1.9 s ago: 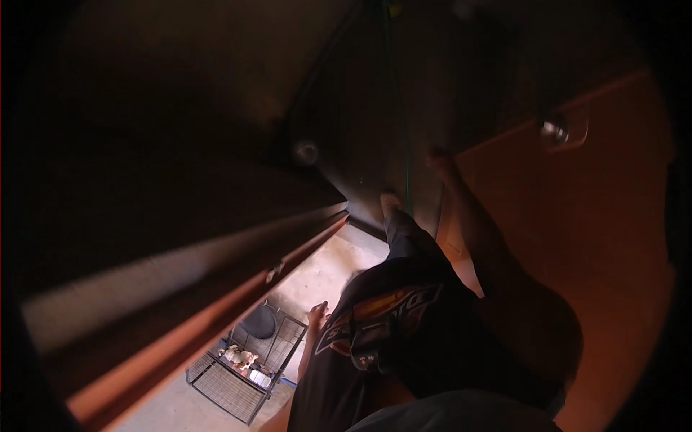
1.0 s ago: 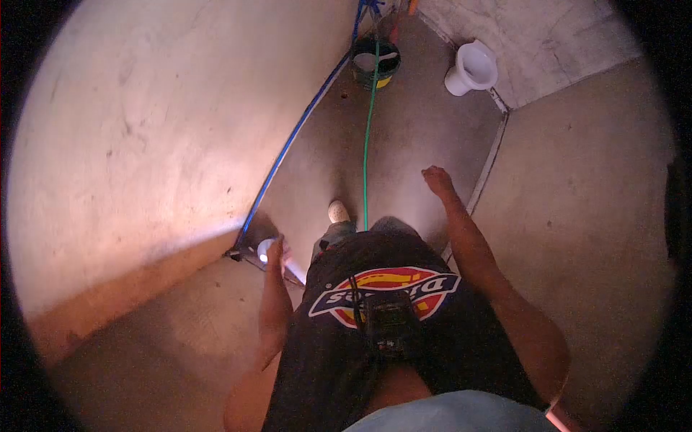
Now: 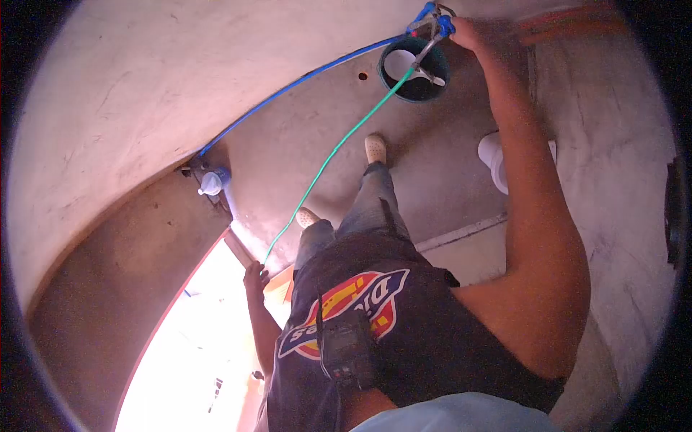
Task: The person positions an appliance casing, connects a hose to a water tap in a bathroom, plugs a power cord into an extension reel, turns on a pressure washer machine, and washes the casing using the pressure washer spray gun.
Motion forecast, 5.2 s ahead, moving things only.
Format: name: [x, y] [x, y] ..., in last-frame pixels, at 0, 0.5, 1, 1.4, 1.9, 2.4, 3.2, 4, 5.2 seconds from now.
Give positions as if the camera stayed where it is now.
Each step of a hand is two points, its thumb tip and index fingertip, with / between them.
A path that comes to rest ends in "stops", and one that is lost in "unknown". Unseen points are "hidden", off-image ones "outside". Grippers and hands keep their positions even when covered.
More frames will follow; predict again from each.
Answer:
blue water tap handle: [447, 24] [444, 19] [447, 18] [392, 54] hidden hidden hidden hidden hidden
left hand: [257, 264]/[259, 264] [271, 261]/[270, 260] [277, 278]/[274, 275] [266, 311]/[271, 311] [231, 313]/[236, 309] [239, 327]/[243, 324] [218, 338]/[224, 335] [248, 340]/[249, 336] [271, 372]/[270, 368]
right hand: [453, 36]/[452, 20] [456, 17]/[447, 10] [462, 13]/[463, 6] [345, 167]/[350, 153] [250, 229]/[256, 222] [193, 306]/[193, 299] [200, 344]/[201, 340] [209, 351]/[209, 349] [262, 388]/[262, 387]

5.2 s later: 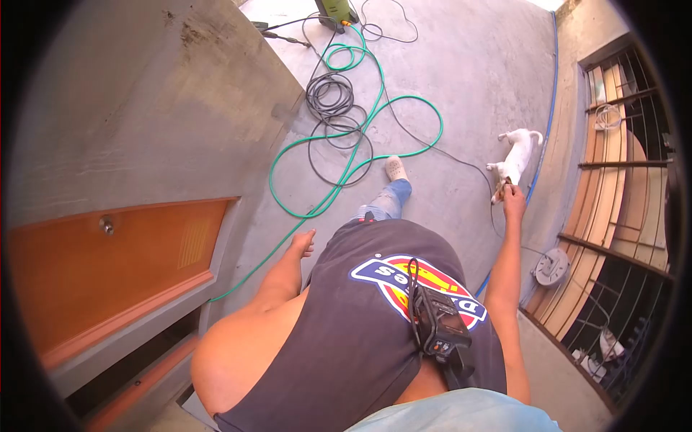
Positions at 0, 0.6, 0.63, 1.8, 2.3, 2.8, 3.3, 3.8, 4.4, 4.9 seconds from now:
black pressure washer spray gun: [270, 33] [270, 33] [270, 33] [340, 6] outside [378, 46] [377, 57] [398, 61] [441, 97] [441, 97]
left hand: [314, 228]/[312, 235] [312, 35]/[315, 50] [305, 29]/[307, 46] outside [463, 118]/[468, 127] [516, 86]/[517, 89] [522, 86]/[521, 85] [522, 106]/[519, 104] [528, 107]/[525, 104] [528, 104]/[526, 101]
right hand: [506, 189]/[506, 191] [457, 72]/[462, 78] [454, 67]/[459, 73] outside/[341, 1] outside outside outside [453, 0]/[451, 1] [486, 29]/[482, 33] [486, 30]/[483, 34]

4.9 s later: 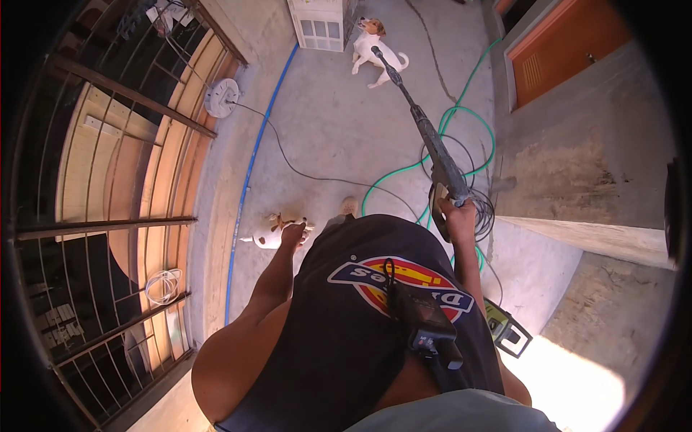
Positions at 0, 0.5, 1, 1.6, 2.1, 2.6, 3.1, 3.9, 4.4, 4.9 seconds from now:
black pressure washer spray gun: [437, 151] [439, 152] [431, 155] [423, 145] [426, 144] [418, 145] [421, 147] [429, 155] [436, 172] [449, 194]
left hand: [305, 223]/[305, 229] [307, 219]/[309, 225] [310, 218]/[311, 223] [313, 208]/[314, 215] [341, 185]/[337, 192] [420, 121]/[425, 135] [426, 127]/[428, 137] [428, 128]/[429, 140] [432, 137]/[433, 150] [446, 158]/[445, 171]
right hand: [445, 201]/[444, 197] [447, 200]/[446, 197] [442, 201]/[444, 198] [441, 190]/[441, 192] [437, 189]/[438, 188] [432, 192]/[436, 196] [428, 206]/[433, 205] [436, 203]/[442, 201] [441, 220]/[446, 217] [450, 242]/[454, 236]

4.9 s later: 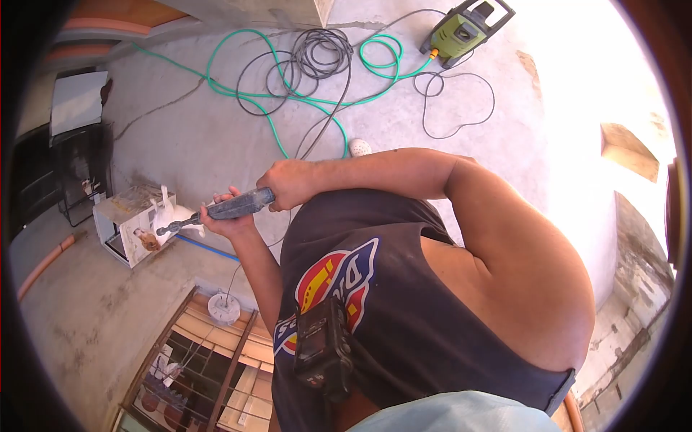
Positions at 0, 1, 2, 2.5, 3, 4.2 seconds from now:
black pressure washer spray gun: [229, 208] [228, 216] [214, 250] [215, 251] [206, 254] [241, 269]
left hand: [201, 207]/[215, 198] [207, 212]/[223, 201] [201, 245]/[209, 237] [204, 244]/[213, 233] [197, 249]/[207, 239] [322, 283]/[332, 285]
right hand: [279, 206]/[274, 195] [271, 208]/[270, 194] [243, 247]/[243, 239] [243, 254]/[242, 245] [242, 259]/[242, 250] [283, 272]/[282, 263]

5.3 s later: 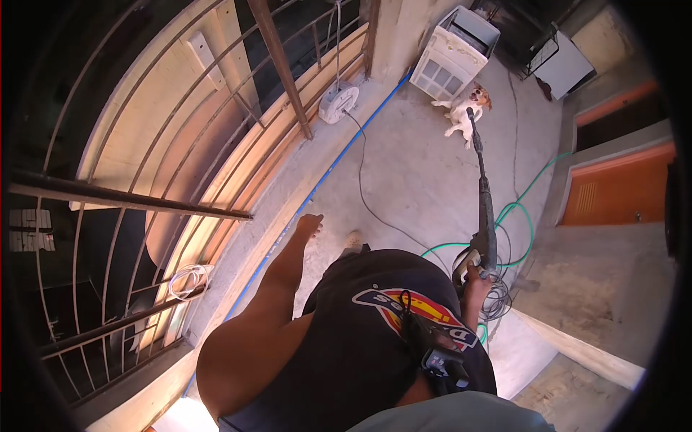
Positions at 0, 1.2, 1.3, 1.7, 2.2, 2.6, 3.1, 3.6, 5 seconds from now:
black pressure washer spray gun: [486, 225] [483, 270] [478, 283] [461, 295] [475, 309] [489, 312] [479, 340] [459, 348] [491, 362]
left hand: [322, 217]/[321, 223] [335, 239]/[334, 245] [337, 238]/[336, 243] [337, 181]/[335, 184] [346, 219]/[343, 220] [351, 218]/[347, 218] [352, 223]/[348, 223] [366, 216]/[362, 215] [476, 368]/[465, 366]
right hand: [472, 263]/[472, 264] [470, 310]/[467, 313] [461, 322]/[459, 325] [434, 331]/[430, 335] [446, 337]/[440, 339] [461, 336]/[457, 338] [450, 355]/[445, 356] [431, 363]/[427, 363] [466, 382]/[463, 380]

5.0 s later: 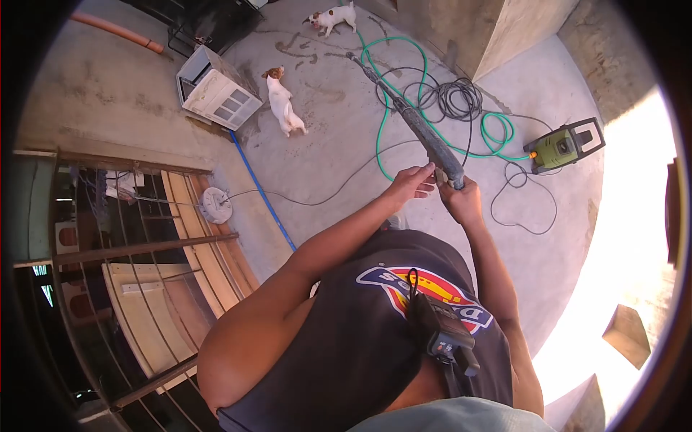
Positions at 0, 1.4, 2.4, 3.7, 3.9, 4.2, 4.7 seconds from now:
black pressure washer spray gun: [428, 140] [482, 57] [425, 78] [370, 78] [375, 82] [385, 84] [386, 101]
left hand: [430, 164]/[434, 174] [477, 66]/[477, 75] [425, 81]/[429, 86] [374, 76]/[366, 81] [378, 77]/[372, 82] [388, 79]/[380, 82] [391, 110]/[394, 116]
right hand: [443, 183]/[447, 184] [524, 89]/[516, 76] [558, 147]/[557, 152] [564, 151]/[561, 148] [563, 148]/[561, 148] [557, 147]/[556, 150] [536, 153]/[535, 161]

